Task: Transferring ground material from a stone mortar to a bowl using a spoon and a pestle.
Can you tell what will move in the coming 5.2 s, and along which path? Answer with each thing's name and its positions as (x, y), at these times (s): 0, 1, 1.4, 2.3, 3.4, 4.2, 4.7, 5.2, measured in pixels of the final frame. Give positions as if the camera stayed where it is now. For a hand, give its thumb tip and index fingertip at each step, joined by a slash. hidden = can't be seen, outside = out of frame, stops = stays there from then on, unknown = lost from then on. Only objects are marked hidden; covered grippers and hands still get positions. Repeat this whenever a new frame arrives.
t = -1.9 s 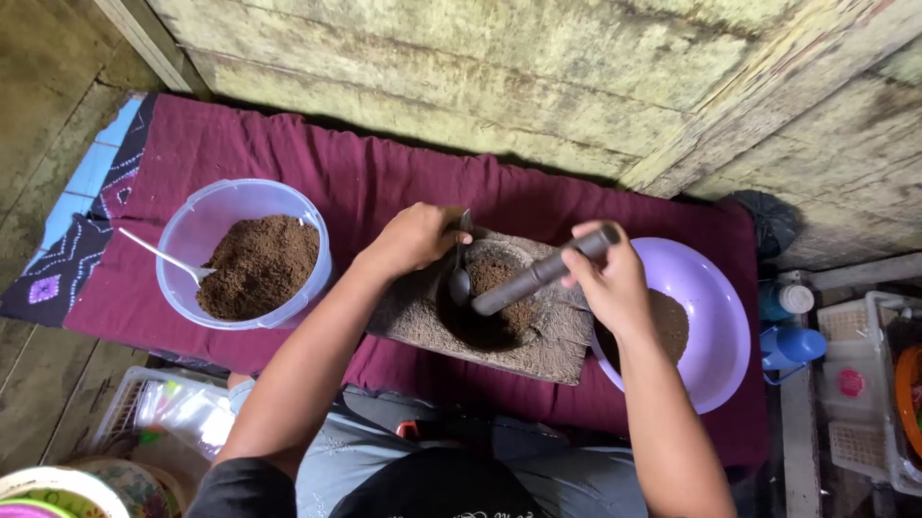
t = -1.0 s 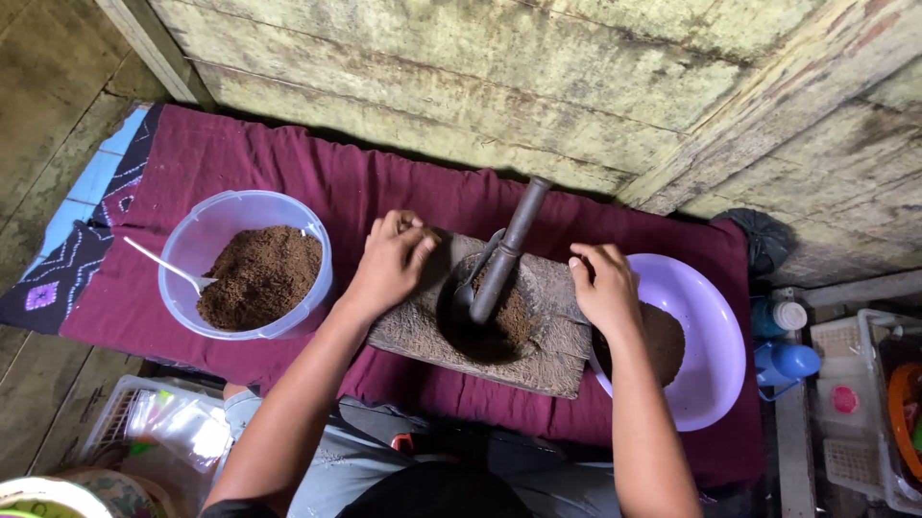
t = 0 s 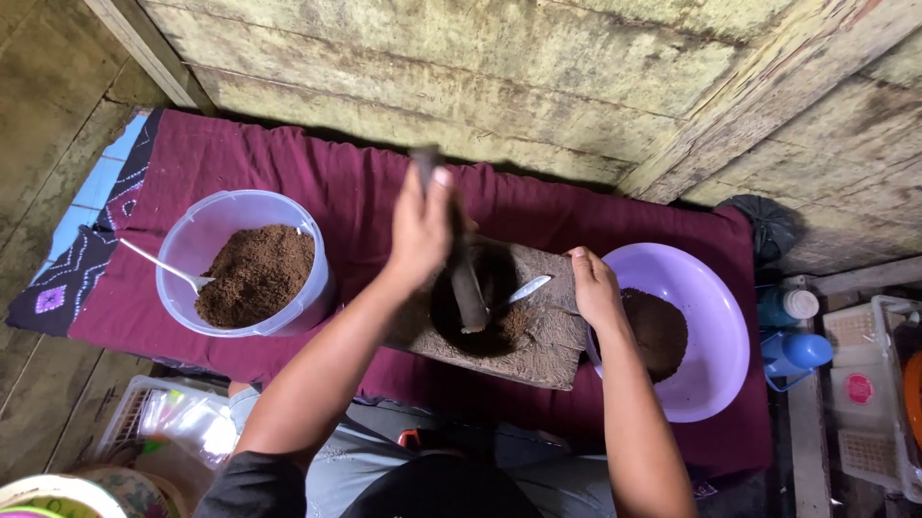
dark cylindrical pestle: (452, 248) (412, 211) (416, 209) (420, 208) (419, 205) (422, 206) stops
metal spoon: (513, 298) (499, 294) (506, 285) (498, 280) (509, 297) (496, 291) (494, 292) (503, 295)
left hand: (441, 172)/(451, 184) (376, 137)/(381, 144) (384, 139)/(387, 139) (381, 143)/(389, 151) (390, 137)/(392, 146) (395, 138)/(395, 145) (389, 148)/(394, 143) (408, 149)/(387, 141)
right hand: (577, 251)/(562, 255) (517, 287)/(512, 290) (534, 292)/(520, 264) (521, 291)/(492, 266) (509, 293)/(507, 279) (499, 284)/(497, 287) (499, 287)/(492, 289) (508, 291)/(501, 290)

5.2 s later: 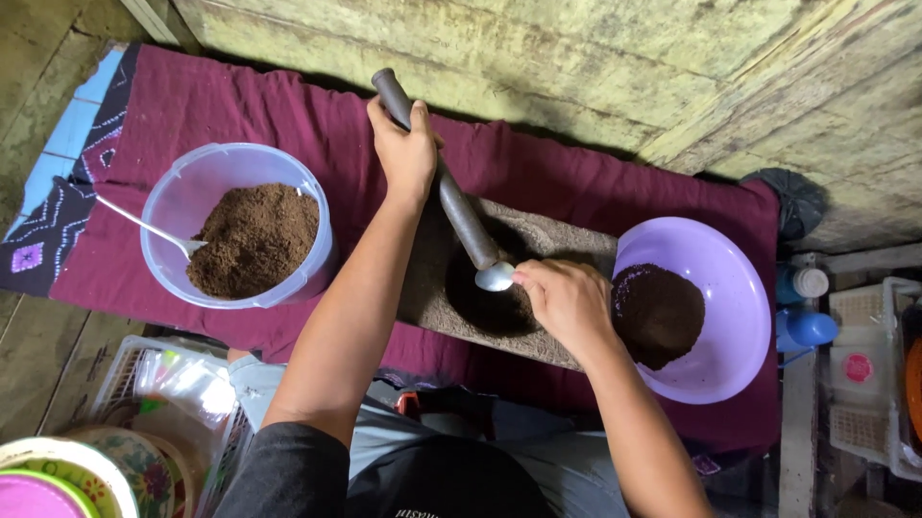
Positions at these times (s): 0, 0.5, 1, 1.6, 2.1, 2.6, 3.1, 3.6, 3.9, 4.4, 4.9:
metal spoon: (521, 278) (516, 282) (523, 281) (516, 283) (517, 282) (527, 279) (529, 275) (526, 271) (533, 261) stops
left hand: (420, 107)/(394, 95) (418, 108)/(390, 96) (417, 118)/(389, 82) (419, 117)/(388, 79) (430, 111)/(400, 95) (420, 110)/(399, 93) (418, 115)/(381, 83) (411, 115)/(376, 96) (410, 116)/(375, 106) stops
right hand: (527, 274)/(519, 272) (523, 281)/(516, 277) (525, 281)/(522, 278) (520, 282)/(518, 281) (524, 281)/(517, 278) (530, 277)/(531, 274) (553, 285)/(547, 265) (554, 293)/(542, 255) (560, 286)/(550, 243) (563, 299)/(547, 246) (567, 295)/(539, 243)

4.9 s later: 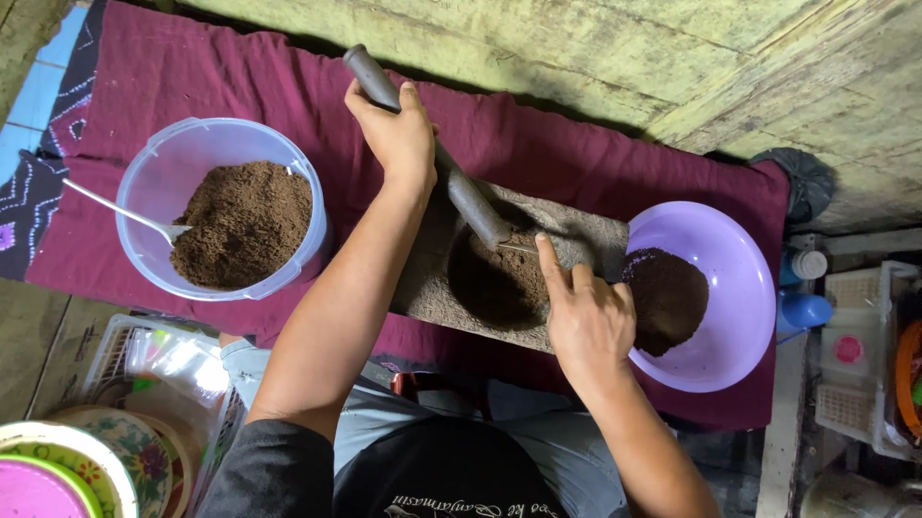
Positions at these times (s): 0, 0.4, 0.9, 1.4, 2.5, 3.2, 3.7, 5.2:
metal spoon: (537, 253) (564, 262) (544, 275) (542, 248) (510, 260) (539, 261) (542, 311) (550, 266)
left hand: (408, 87)/(369, 75) (416, 72)/(400, 53) (373, 74)/(367, 73) (377, 72)/(367, 68) (432, 69)/(437, 79) (428, 72)/(432, 79) stops
right hand: (574, 287)/(547, 232) (586, 266)/(585, 254) (579, 291)/(575, 285) (538, 257)/(528, 232) (523, 271)/(503, 264) (545, 263)/(539, 258) (543, 304)/(551, 303) (568, 280)/(554, 262)

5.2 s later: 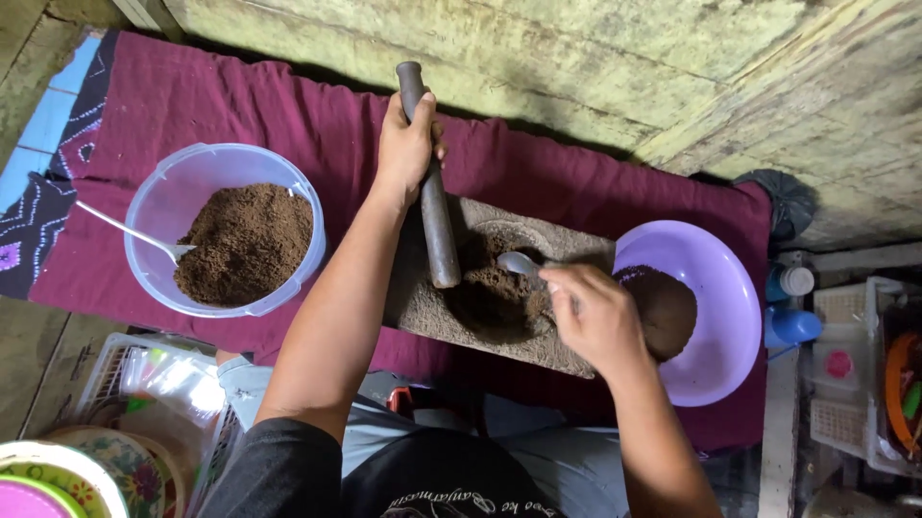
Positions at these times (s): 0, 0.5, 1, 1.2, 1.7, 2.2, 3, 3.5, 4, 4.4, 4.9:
metal spoon: (542, 275) (514, 285) (512, 285) (533, 279) (541, 291) (544, 296) (555, 289) (547, 296) (549, 294) (545, 285) (550, 266)
right hand: (559, 288)/(545, 271) (534, 289)/(519, 281) (510, 282)/(502, 283) (537, 271)/(521, 274) (554, 289)/(540, 299) (551, 305)/(540, 314) (563, 304)/(551, 289) (540, 296)/(541, 299) (548, 292)/(548, 294) (538, 284)/(537, 285) (546, 266)/(541, 260)

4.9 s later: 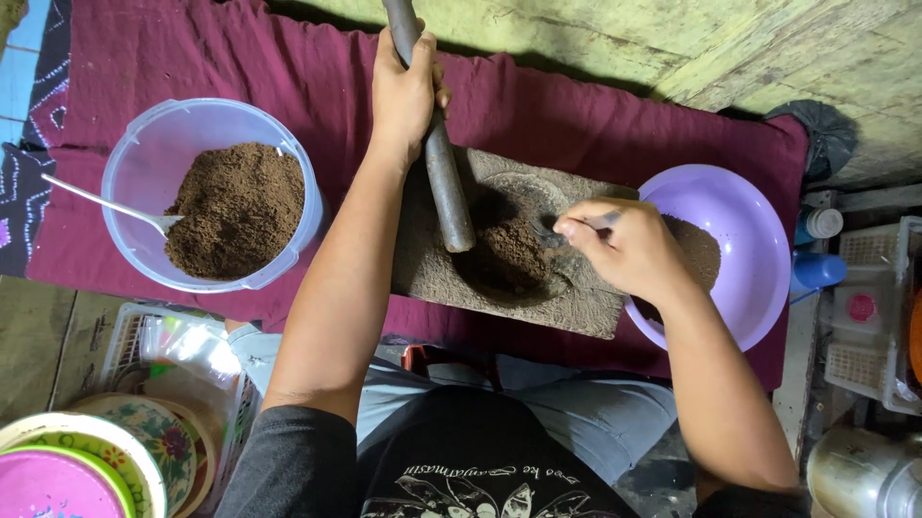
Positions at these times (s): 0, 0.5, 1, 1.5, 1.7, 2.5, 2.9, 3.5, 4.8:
metal spoon: (572, 227) (560, 228) (526, 223) (547, 240) (529, 281) (540, 241) (528, 253) (535, 245) (562, 230)
right hand: (568, 228)/(562, 221) (562, 227)/(561, 227) (528, 231)/(515, 224) (547, 243)/(539, 244) (536, 281)/(521, 283) (540, 248)/(535, 249) (531, 257)/(521, 252) (536, 251)/(522, 257) (572, 237)/(567, 247)

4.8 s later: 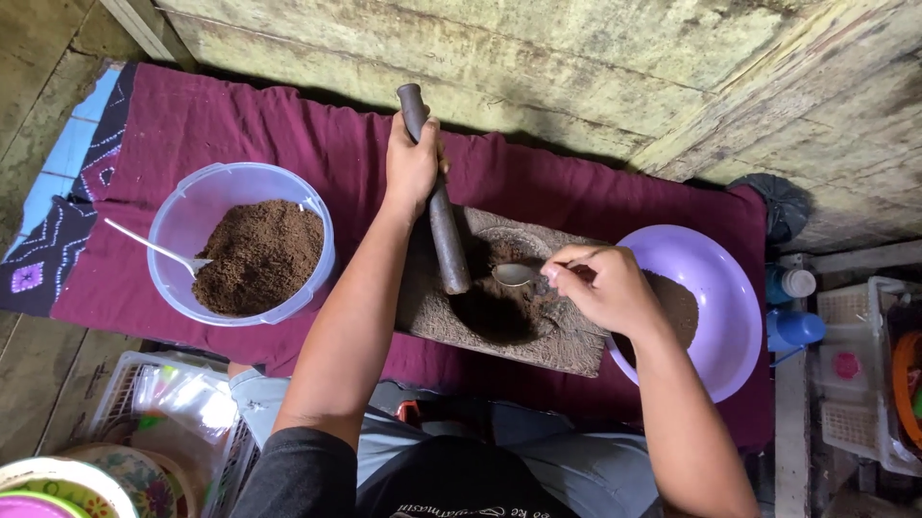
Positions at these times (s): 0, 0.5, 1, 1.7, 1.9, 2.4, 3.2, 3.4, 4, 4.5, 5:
dark cylindrical pestle: (434, 190) (433, 189) (466, 246) (472, 277) (449, 289) (468, 293) (480, 279) (477, 282) (467, 301) (455, 282) (451, 291)
left hand: (432, 120)/(429, 114) (427, 115)/(426, 120) (495, 193)/(495, 228) (498, 251)/(493, 277) (505, 275)/(494, 303) (514, 268)/(503, 305) (504, 252)/(493, 273) (508, 259)/(503, 288) (508, 283)/(494, 316) (481, 258)/(472, 284) (487, 267)/(470, 302)
right hand: (553, 275)/(549, 283) (563, 278)/(548, 268) (561, 276)/(550, 271) (560, 275)/(550, 273) (562, 272)/(551, 270) (562, 270)/(550, 267) (561, 271)/(547, 266) (562, 268)/(549, 263) stops

